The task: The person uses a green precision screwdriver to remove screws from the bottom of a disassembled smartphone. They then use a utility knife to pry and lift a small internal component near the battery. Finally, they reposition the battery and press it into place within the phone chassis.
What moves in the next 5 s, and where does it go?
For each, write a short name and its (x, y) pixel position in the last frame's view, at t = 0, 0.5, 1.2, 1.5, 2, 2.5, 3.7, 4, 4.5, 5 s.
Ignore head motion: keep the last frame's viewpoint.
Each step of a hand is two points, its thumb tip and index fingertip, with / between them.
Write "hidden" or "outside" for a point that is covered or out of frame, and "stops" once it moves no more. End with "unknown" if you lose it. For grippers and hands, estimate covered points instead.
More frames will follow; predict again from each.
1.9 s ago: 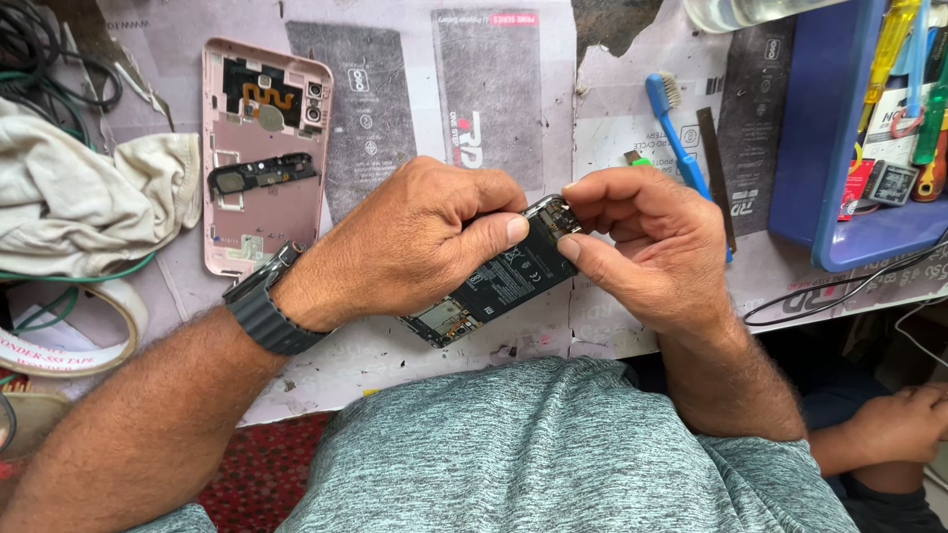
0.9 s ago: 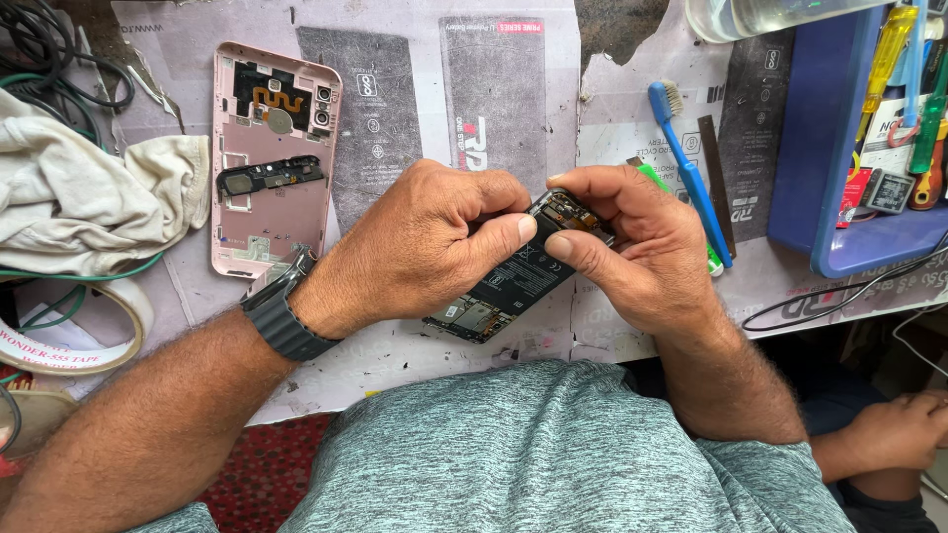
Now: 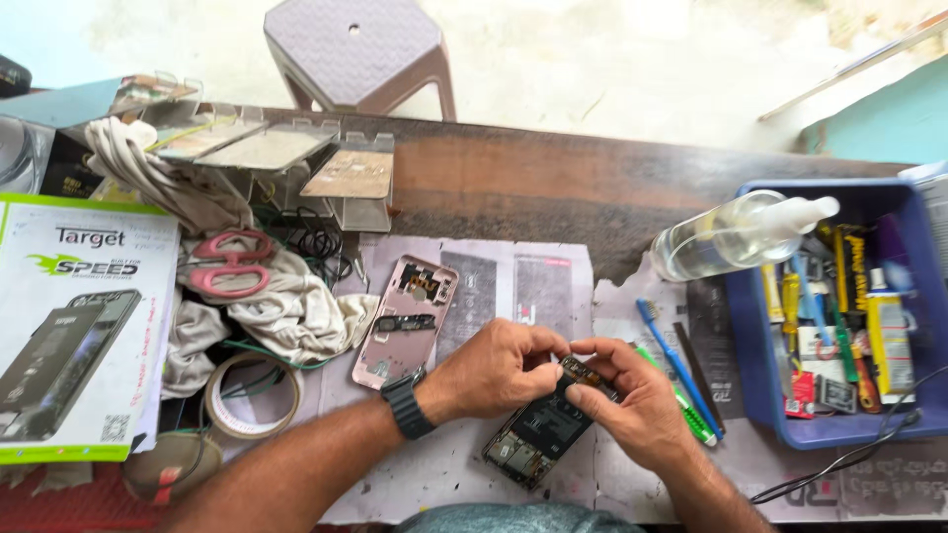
disassembled smartphone with exposed black battery: (548, 422) (568, 394) (565, 393) (564, 400) (564, 401) (577, 390) (594, 379) (597, 375) (599, 374) (602, 369)
left hand: (554, 369)/(565, 359) (551, 349)/(561, 345) (552, 354)/(553, 352) (551, 364)/(554, 363) (556, 365)/(554, 363) (554, 357)/(567, 354) (557, 394)/(581, 368) (559, 392)/(583, 368) (550, 400)/(581, 370) (547, 401)/(567, 390)
right hand: (574, 396)/(573, 353) (557, 371)/(576, 318) (567, 380)/(577, 338) (553, 384)/(572, 344) (554, 394)/(573, 342) (582, 379)/(596, 330) (596, 362)/(618, 317) (599, 360)/(623, 321) (601, 359)/(624, 321) (604, 355)/(632, 319)

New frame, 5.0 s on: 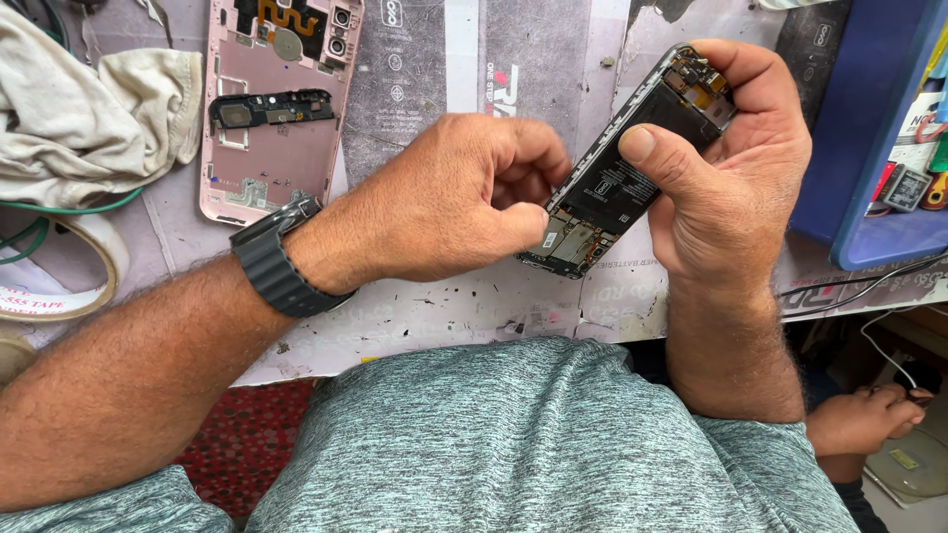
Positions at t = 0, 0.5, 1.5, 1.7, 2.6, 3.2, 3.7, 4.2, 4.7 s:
disassembled smartphone with exposed black battery: (625, 163) (625, 163) (622, 166) (622, 167) (627, 168) (625, 170) (616, 175) stops
left hand: (525, 218)/(559, 198) (529, 227)/(535, 230) (536, 219)/(526, 235) (537, 217)/(520, 235) (536, 217)/(541, 233) (539, 217)/(539, 238) (533, 229)/(518, 244) (534, 224)/(541, 228) (540, 221)/(548, 222)
right hand: (634, 138)/(693, 66) (635, 137)/(692, 66) (633, 138)/(690, 59) (630, 141)/(689, 59) (636, 140)/(692, 57) (635, 143)/(690, 60) (623, 150)/(676, 68) (616, 161)/(669, 74) (615, 163)/(667, 83)

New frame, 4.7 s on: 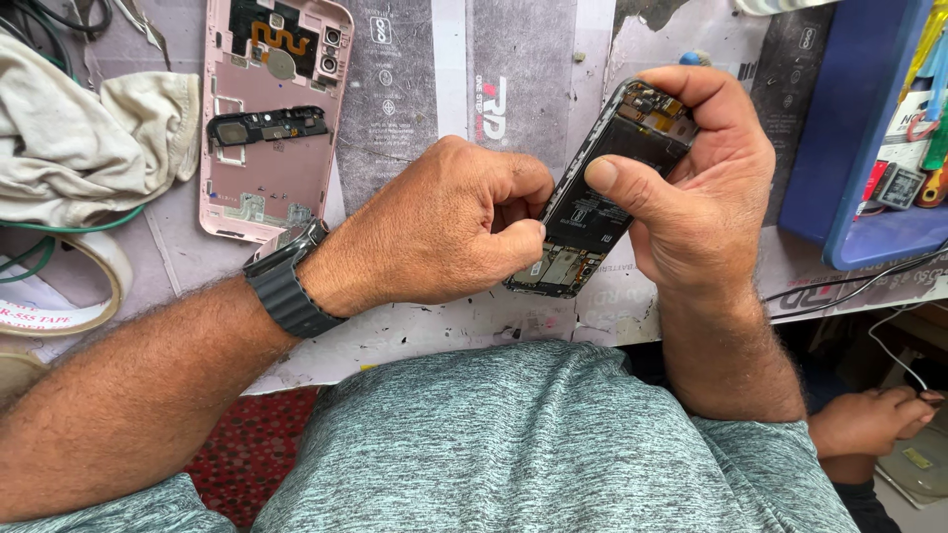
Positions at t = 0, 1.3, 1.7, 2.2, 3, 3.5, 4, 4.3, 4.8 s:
disassembled smartphone with exposed black battery: (598, 190) (568, 240) (568, 237) (560, 243) (551, 255) stops
left hand: (528, 230)/(536, 231) (557, 184)/(571, 173) (551, 182)/(566, 172) (547, 188)/(555, 181) (537, 200)/(548, 200) (540, 203)/(548, 205) (545, 197)/(545, 207) stops
right hand: (599, 171)/(648, 92) (560, 229)/(585, 149) (552, 229)/(585, 151) (584, 204)/(581, 162) (598, 191)/(575, 175) (582, 180)/(573, 190) (575, 185)/(572, 189) (581, 183)/(573, 191) (579, 196)/(572, 183)

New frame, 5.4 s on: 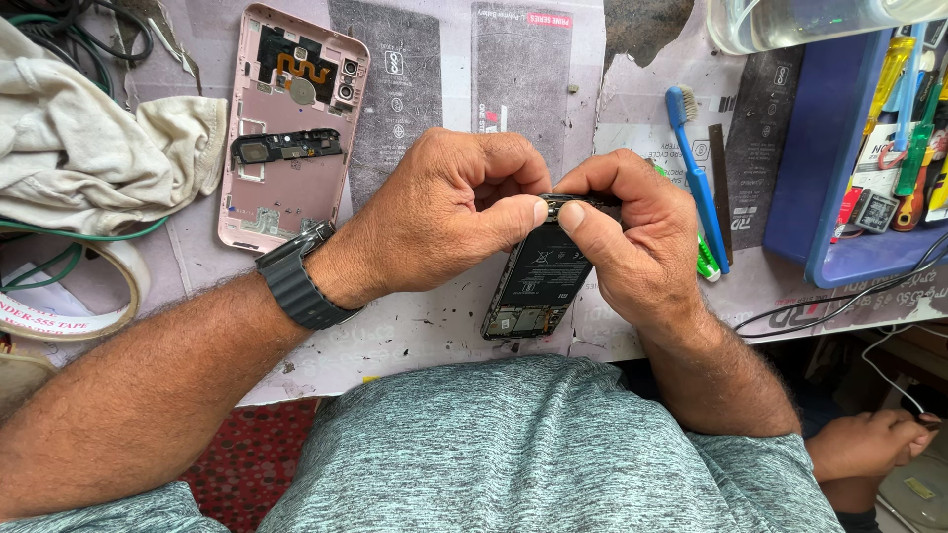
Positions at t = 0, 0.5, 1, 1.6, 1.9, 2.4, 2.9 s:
left hand: (541, 208)/(542, 214) (537, 209)/(536, 213) (532, 209)/(531, 213) (528, 208)/(527, 212) (527, 208)/(528, 213) (525, 208)/(524, 215) (525, 213)/(522, 218)
right hand: (572, 210)/(565, 198) (568, 211)/(564, 197) (562, 214)/(563, 200) (560, 214)/(560, 199) (558, 214)/(559, 200) stops

